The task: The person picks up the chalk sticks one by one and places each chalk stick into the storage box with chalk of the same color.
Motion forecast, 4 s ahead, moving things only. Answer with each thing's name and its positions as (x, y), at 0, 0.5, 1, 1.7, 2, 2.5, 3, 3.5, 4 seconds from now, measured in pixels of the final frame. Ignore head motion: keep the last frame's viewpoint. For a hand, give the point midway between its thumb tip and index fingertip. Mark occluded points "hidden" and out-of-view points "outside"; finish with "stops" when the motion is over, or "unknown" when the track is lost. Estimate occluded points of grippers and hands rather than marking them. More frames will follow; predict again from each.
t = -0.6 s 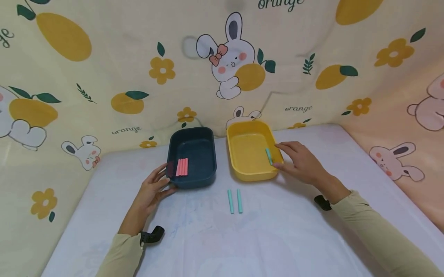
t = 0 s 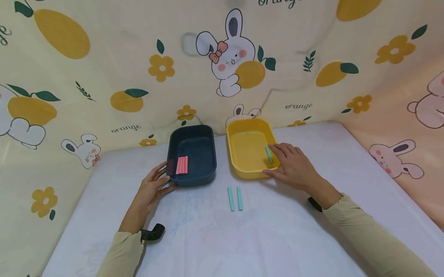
teal chalk stick: (239, 199) (239, 199) (239, 199) (239, 199) (239, 199) (240, 198) (239, 198) (239, 192) (238, 187)
left hand: (172, 168) (172, 169) (174, 162) (229, 187) (242, 194) (245, 198) (245, 199) (244, 193) (243, 188)

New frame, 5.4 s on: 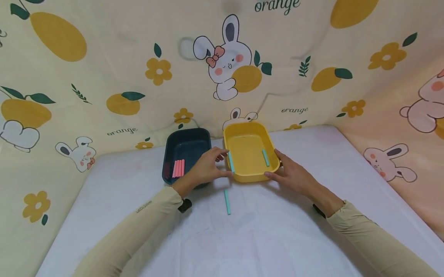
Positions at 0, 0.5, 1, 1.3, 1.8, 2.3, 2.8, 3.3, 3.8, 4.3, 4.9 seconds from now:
teal chalk stick: (231, 162) (230, 157) (237, 152) (242, 151) (254, 152) (259, 152) (263, 158) stops
left hand: (235, 163) (235, 157) (241, 153) (246, 153) (258, 152) (263, 152) (268, 159) (266, 158) (267, 159) (267, 156) (266, 154)

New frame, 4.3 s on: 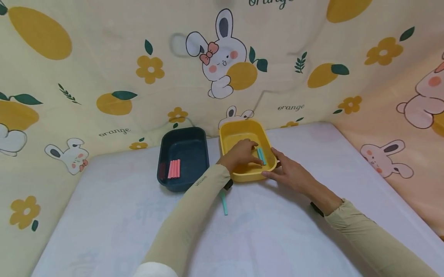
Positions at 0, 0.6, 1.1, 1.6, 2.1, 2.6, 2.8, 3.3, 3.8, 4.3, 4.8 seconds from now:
teal chalk stick: (224, 202) (224, 202) (224, 202) (224, 202) (224, 202) (223, 201) (223, 202) (223, 202) (224, 197) (220, 191) (222, 188)
left hand: (264, 155) (263, 153) (249, 170) (239, 195) (229, 201) (228, 202) (228, 203) (227, 202) (228, 198) (225, 191) (227, 188)

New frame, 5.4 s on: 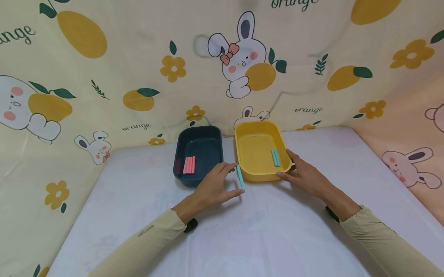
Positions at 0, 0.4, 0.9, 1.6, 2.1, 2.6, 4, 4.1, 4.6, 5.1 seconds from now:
teal chalk stick: (241, 178) (243, 172) (245, 168) (247, 163) (252, 159) (257, 156) (271, 158) stops
left hand: (245, 178) (247, 173) (248, 169) (251, 164) (255, 160) (261, 157) (275, 159) (276, 159) (277, 158) (280, 149)

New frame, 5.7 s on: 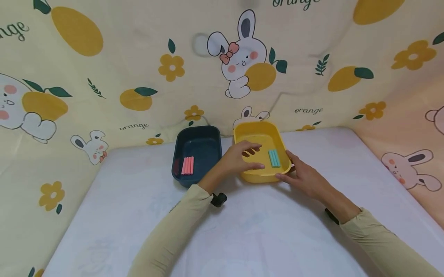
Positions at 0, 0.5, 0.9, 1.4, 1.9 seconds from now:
left hand: (267, 157) (251, 169) (231, 170) (204, 171) (181, 169)

